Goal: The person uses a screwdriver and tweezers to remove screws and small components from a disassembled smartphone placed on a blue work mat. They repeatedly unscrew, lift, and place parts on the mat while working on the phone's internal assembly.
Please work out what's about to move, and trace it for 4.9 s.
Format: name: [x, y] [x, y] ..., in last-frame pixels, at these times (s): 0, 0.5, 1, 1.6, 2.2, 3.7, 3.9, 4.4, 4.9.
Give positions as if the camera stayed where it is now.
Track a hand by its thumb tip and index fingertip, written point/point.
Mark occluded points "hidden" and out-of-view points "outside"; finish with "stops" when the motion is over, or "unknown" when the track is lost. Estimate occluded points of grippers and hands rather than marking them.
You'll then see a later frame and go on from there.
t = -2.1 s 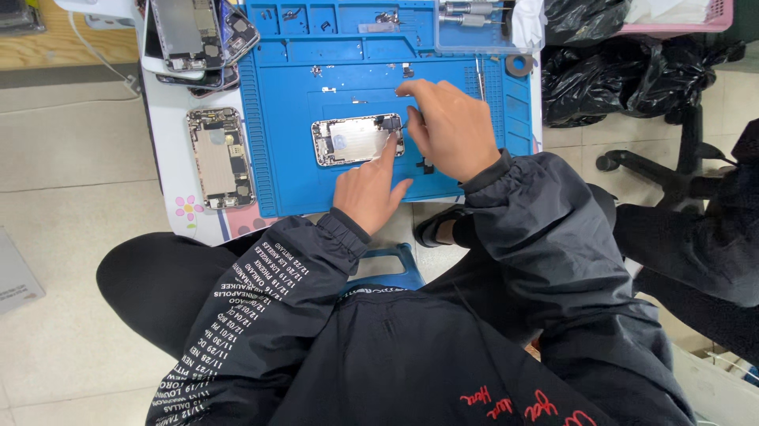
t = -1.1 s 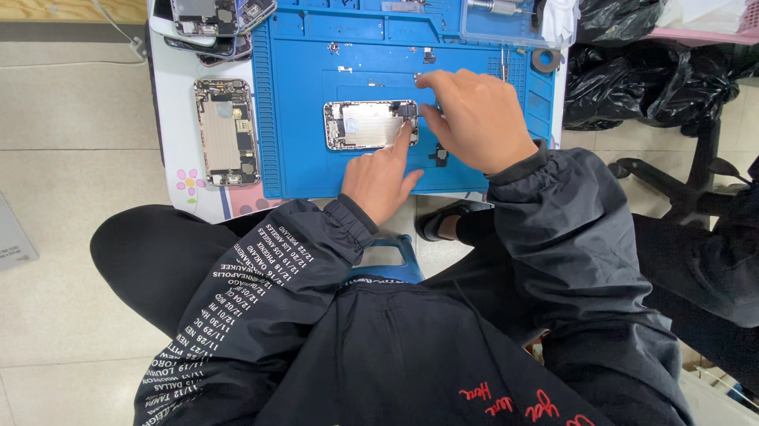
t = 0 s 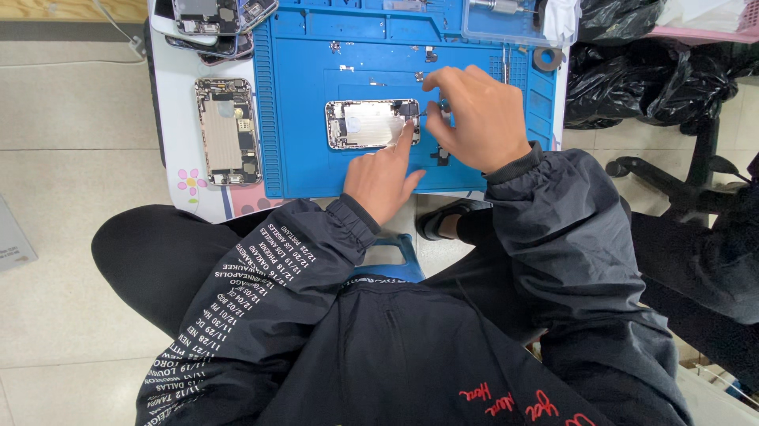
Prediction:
light blue precision screwdriver: [446, 108] [445, 106] [442, 107] [446, 104] [484, 106] [472, 119] [451, 130] [436, 144] [438, 151]
left hand: [422, 172]/[409, 121] [422, 171]/[410, 119] [423, 172]/[410, 121] [423, 172]/[410, 119] [415, 128]/[417, 111] [433, 137]/[440, 113] [427, 131]/[430, 106] [412, 126]/[408, 101] [416, 134]/[412, 106]
right hand: [432, 99]/[425, 85] [428, 96]/[425, 82] [434, 101]/[426, 83] [434, 105]/[432, 87] [474, 96]/[492, 86] [464, 109]/[469, 109] [443, 125]/[446, 120] [459, 108]/[450, 103] [507, 83]/[513, 89]

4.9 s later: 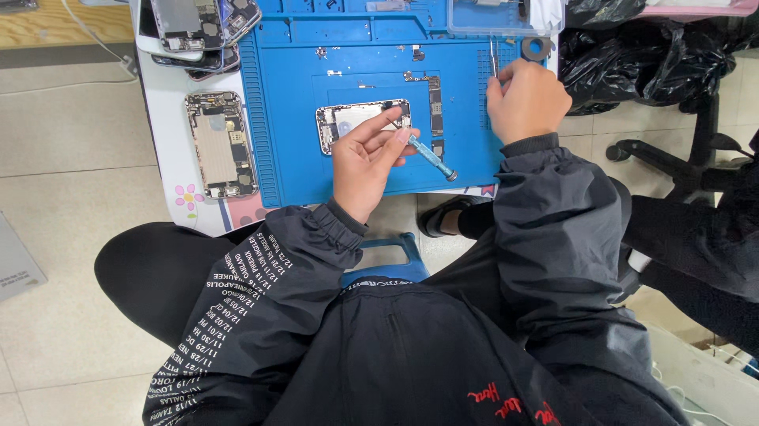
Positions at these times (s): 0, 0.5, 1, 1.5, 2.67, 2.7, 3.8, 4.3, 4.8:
light blue precision screwdriver: [427, 153] [427, 156] [429, 160] [434, 169] [434, 173] [434, 176] [377, 140] stops
curved metal tweezers: [495, 65] [521, 79] [517, 76] [476, 115] [465, 121] [464, 124] [428, 186] stops
left hand: [403, 137]/[398, 109] [408, 137]/[403, 111] [411, 140]/[408, 112] [423, 148]/[422, 124] [425, 152]/[425, 127] [426, 152]/[426, 127] [374, 116]/[379, 95] [377, 121]/[383, 100] [378, 121]/[383, 99]
right hand: [494, 78]/[501, 83] [531, 75]/[522, 71] [500, 79]/[503, 78] [458, 115]/[459, 114] [451, 124]/[450, 127] [452, 124]/[451, 126] [421, 182]/[419, 179] stops

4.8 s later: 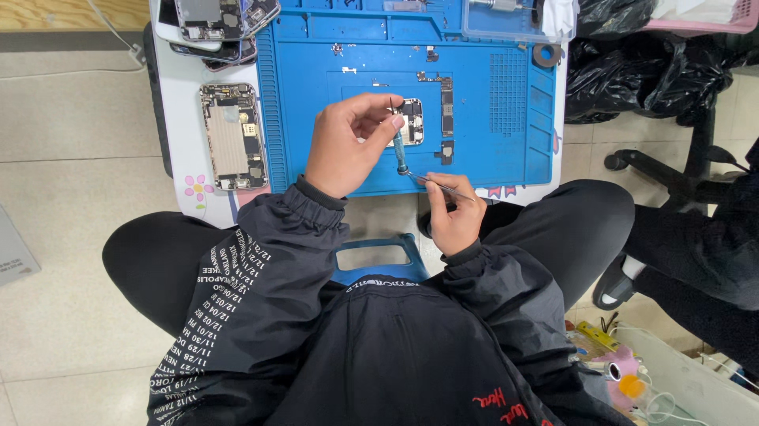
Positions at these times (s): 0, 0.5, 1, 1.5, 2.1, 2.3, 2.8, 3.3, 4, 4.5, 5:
light blue precision screwdriver: [397, 141] [400, 142] [392, 136] [391, 130] [401, 138] [408, 140] [432, 121] [466, 95] [492, 93] [451, 115] [447, 114]
curved metal tweezers: [442, 187] [445, 188] [560, 96] [530, 84] [515, 81] [514, 86] [505, 78] stops
left hand: [396, 119]/[401, 98] [395, 119]/[403, 100] [380, 109]/[386, 74] [374, 103]/[373, 69] [390, 109]/[389, 94] [396, 111]/[394, 98] [401, 105]/[392, 98] [426, 127]/[428, 150] [414, 119]/[418, 128] [403, 146]/[408, 125] [401, 139]/[409, 122]
right hand: [434, 182]/[432, 180] [432, 181]/[432, 179] [547, 86]/[545, 80] [529, 86]/[528, 65] [512, 91]/[517, 69] [511, 91]/[516, 69] [437, 132]/[430, 119] [481, 74]/[466, 84] [513, 79]/[498, 87] [444, 108]/[447, 110] [441, 107]/[443, 108]

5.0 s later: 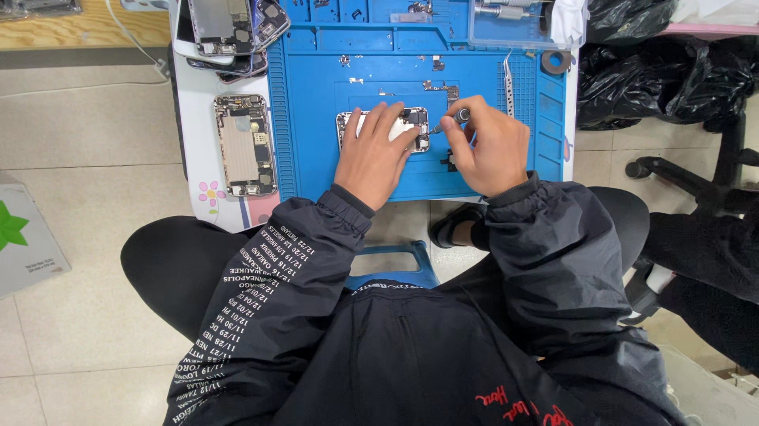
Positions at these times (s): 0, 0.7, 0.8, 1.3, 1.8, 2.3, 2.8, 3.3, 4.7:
right hand: [446, 115]/[449, 116] [452, 117]/[449, 114] [450, 108]/[448, 111] [441, 120]/[434, 98] [448, 122]/[437, 107] stops

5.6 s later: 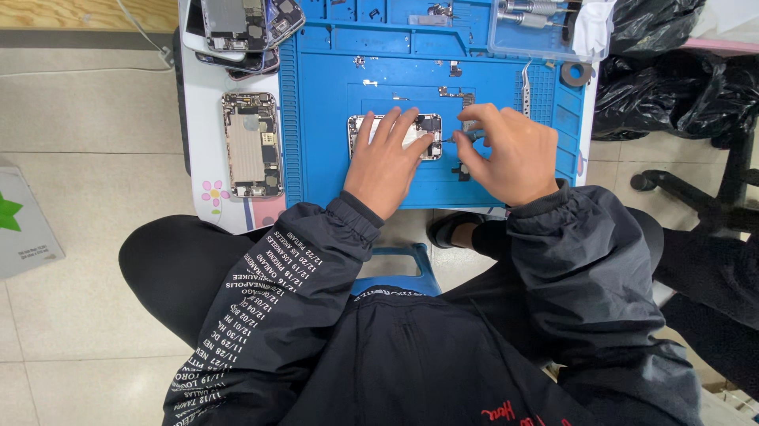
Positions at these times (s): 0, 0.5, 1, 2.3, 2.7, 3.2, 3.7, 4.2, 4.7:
light blue precision screwdriver: [467, 135] [515, 136] [500, 133] [489, 138] [460, 160] [453, 158] [454, 159] [455, 164] [459, 174]
curved metal tweezers: [525, 95] [525, 95] [525, 95] [525, 95] [525, 95] [525, 95] [542, 97] [550, 116] [536, 128]
left hand: [416, 156]/[429, 140] [432, 155]/[430, 131] [444, 143]/[449, 132] [459, 154]/[462, 130] [448, 148]/[450, 124] [435, 143]/[421, 99] [437, 144]/[426, 102] [440, 146]/[430, 108] [448, 154]/[442, 116]
right hand: [460, 131]/[462, 117] [505, 121]/[514, 115] [502, 123]/[508, 122] [493, 137]/[488, 132] [449, 159]/[454, 148] [530, 105]/[548, 99] [542, 111]/[548, 112] [539, 114]/[541, 106] [509, 121]/[516, 111]

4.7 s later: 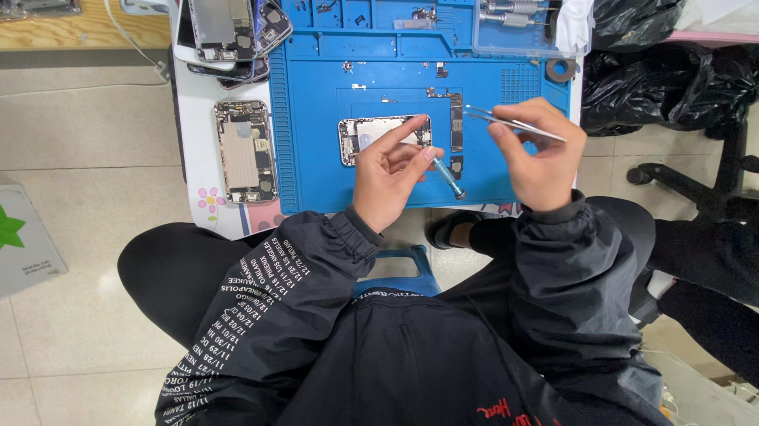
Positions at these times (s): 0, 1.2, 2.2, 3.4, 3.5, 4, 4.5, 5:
light blue precision screwdriver: [445, 173] [442, 175] [443, 177] [442, 177] [442, 177] [443, 177] [392, 125] [396, 129]
curved metal tweezers: [516, 124] [473, 154] [470, 155] [468, 155] [467, 155] [469, 156] [463, 193] [428, 199]
left hand: [433, 154]/[425, 117] [434, 159]/[434, 124] [434, 158]/[432, 124] [436, 160]/[434, 126] [436, 159]/[434, 125] [436, 160]/[433, 126] [382, 110]/[365, 74] [393, 118]/[375, 84]
right hand: [490, 120]/[496, 109] [452, 147]/[452, 142] [453, 148]/[449, 142] [450, 147]/[448, 142] [450, 149]/[447, 142] [452, 145]/[448, 143] [450, 192]/[449, 180] [428, 197]/[424, 188]

